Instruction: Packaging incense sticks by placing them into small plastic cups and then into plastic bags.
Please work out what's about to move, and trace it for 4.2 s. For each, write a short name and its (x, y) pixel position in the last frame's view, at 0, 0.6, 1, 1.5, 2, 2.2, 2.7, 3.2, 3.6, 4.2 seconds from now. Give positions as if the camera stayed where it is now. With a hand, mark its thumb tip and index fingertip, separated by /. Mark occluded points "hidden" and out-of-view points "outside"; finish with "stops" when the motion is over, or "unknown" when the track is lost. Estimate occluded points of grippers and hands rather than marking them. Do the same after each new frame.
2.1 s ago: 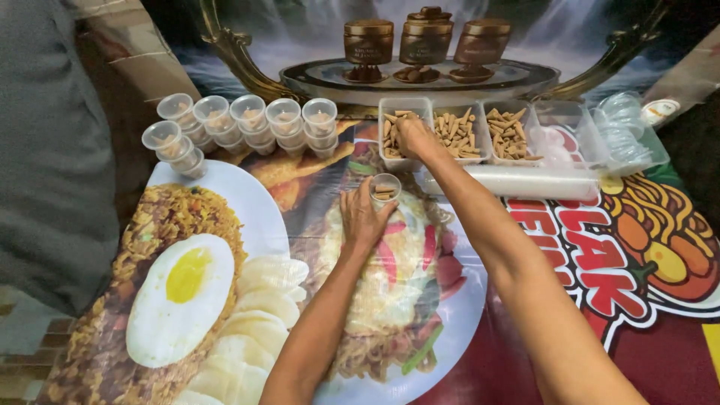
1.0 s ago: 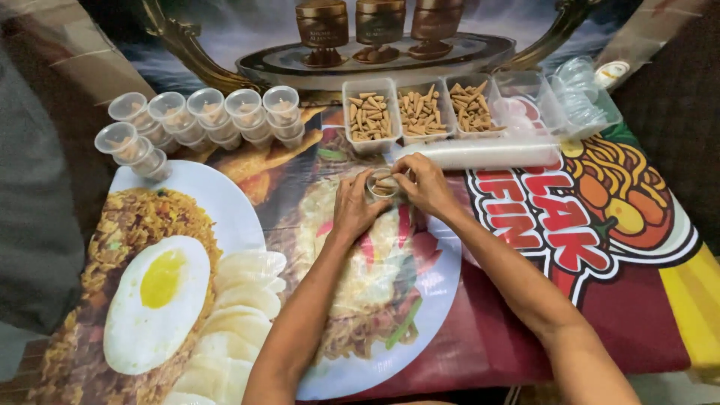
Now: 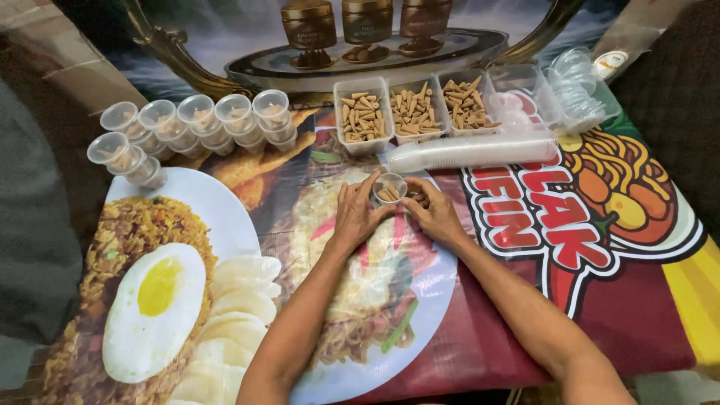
round clear plastic lid: hidden hidden hidden hidden hidden hidden hidden (516, 85) (506, 102) (477, 114)
right hand: (403, 201)/(406, 178) (404, 202)/(406, 179) (404, 202)/(405, 180) (503, 88)/(510, 74) (512, 109)/(505, 98) (509, 109)/(511, 102) (509, 105)/(510, 99) (525, 84)/(531, 84) (507, 101)/(522, 101) (496, 114)/(496, 99)

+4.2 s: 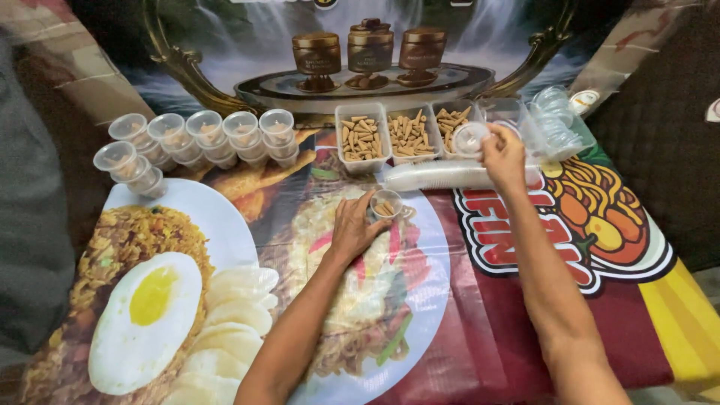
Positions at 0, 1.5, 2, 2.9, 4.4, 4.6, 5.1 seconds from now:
round clear plastic lid: (470, 139) (388, 202) stops
left hand: (391, 226)/(373, 191) (378, 201)/(376, 190) stops
right hand: (488, 140)/(487, 127) (400, 196)/(395, 195) (398, 200)/(394, 196) (393, 205)/(392, 198) (402, 196)/(398, 191) (399, 197)/(393, 194) (397, 202)/(395, 195)

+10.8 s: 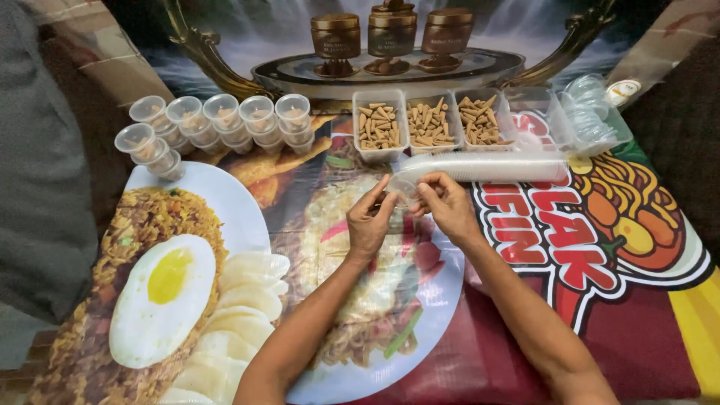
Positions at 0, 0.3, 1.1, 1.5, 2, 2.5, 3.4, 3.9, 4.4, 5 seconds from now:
small clear plastic cup with incense cones: (404, 198) (404, 198) (400, 197) (403, 189) (394, 212) (395, 199) (402, 199) stops
round clear plastic lid: (403, 188) (406, 189) (407, 190) (404, 183) (394, 203) (395, 192) (401, 194) stops
left hand: (393, 195)/(384, 175) (398, 197)/(392, 179) (414, 212)/(395, 172) (397, 192)/(390, 167) (395, 190)/(392, 198) (386, 184)/(390, 186) (398, 196)/(392, 175) (398, 196)/(387, 178) (396, 196)/(386, 188) (398, 194)/(390, 176)
right hand: (422, 186)/(417, 179) (427, 181)/(423, 176) (418, 197)/(422, 193) (408, 198)/(420, 183) (398, 214)/(397, 190) (397, 214)/(410, 186) (405, 201)/(416, 182) (402, 204)/(416, 183) (416, 196)/(420, 172) (417, 193)/(418, 178)

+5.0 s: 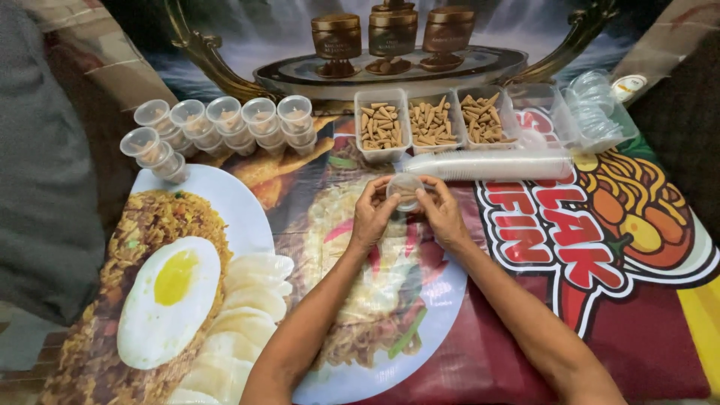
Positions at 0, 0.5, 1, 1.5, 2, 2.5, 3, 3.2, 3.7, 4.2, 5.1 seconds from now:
left hand: (400, 193)/(392, 175) (395, 192)/(388, 176) (398, 194)/(389, 178) (397, 192)/(389, 177) (398, 192)/(390, 177) (396, 193)/(387, 177) (395, 192)/(386, 177) (395, 192)/(387, 177) (394, 191)/(386, 177) (394, 192)/(385, 177) (409, 210)/(389, 178)
right hand: (419, 192)/(420, 177) (408, 202)/(416, 183) (410, 195)/(417, 174) (418, 189)/(418, 178) (402, 206)/(419, 182) (419, 190)/(420, 175) (402, 203)/(415, 180) (412, 194)/(417, 176) (411, 194)/(416, 179) (409, 201)/(418, 179) (406, 221)/(410, 183)

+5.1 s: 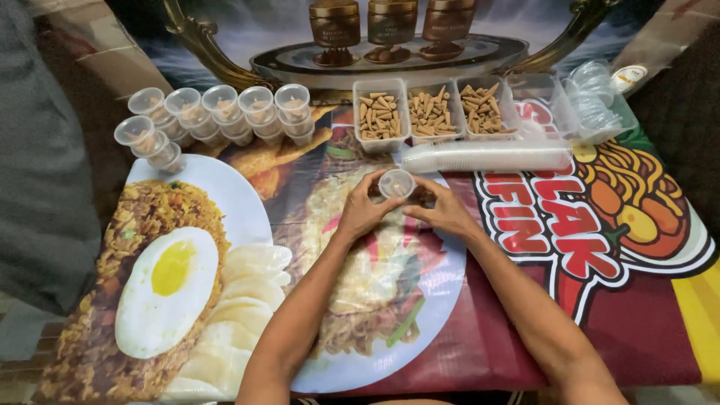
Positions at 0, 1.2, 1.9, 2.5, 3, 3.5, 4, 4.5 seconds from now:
small clear plastic cup with incense cones: (396, 188) (400, 192) (298, 170) (201, 159) (196, 160) (197, 163) (196, 155) (196, 155)
round clear plastic lid: (396, 183) (400, 189) (297, 167) (199, 155) (195, 157) (195, 159) (193, 151) (193, 151)
left hand: (407, 200)/(387, 169) (402, 212)/(392, 185) (304, 183)/(292, 165) (206, 174)/(190, 164) (210, 177)/(194, 170) (209, 179)/(193, 174) (203, 183)/(200, 181) (373, 175)/(373, 168)
right hand: (404, 212)/(408, 173) (401, 211)/(407, 186) (303, 185)/(303, 161) (215, 169)/(215, 150) (212, 173)/(213, 155) (219, 177)/(220, 157) (279, 210)/(277, 198) (400, 194)/(397, 176)

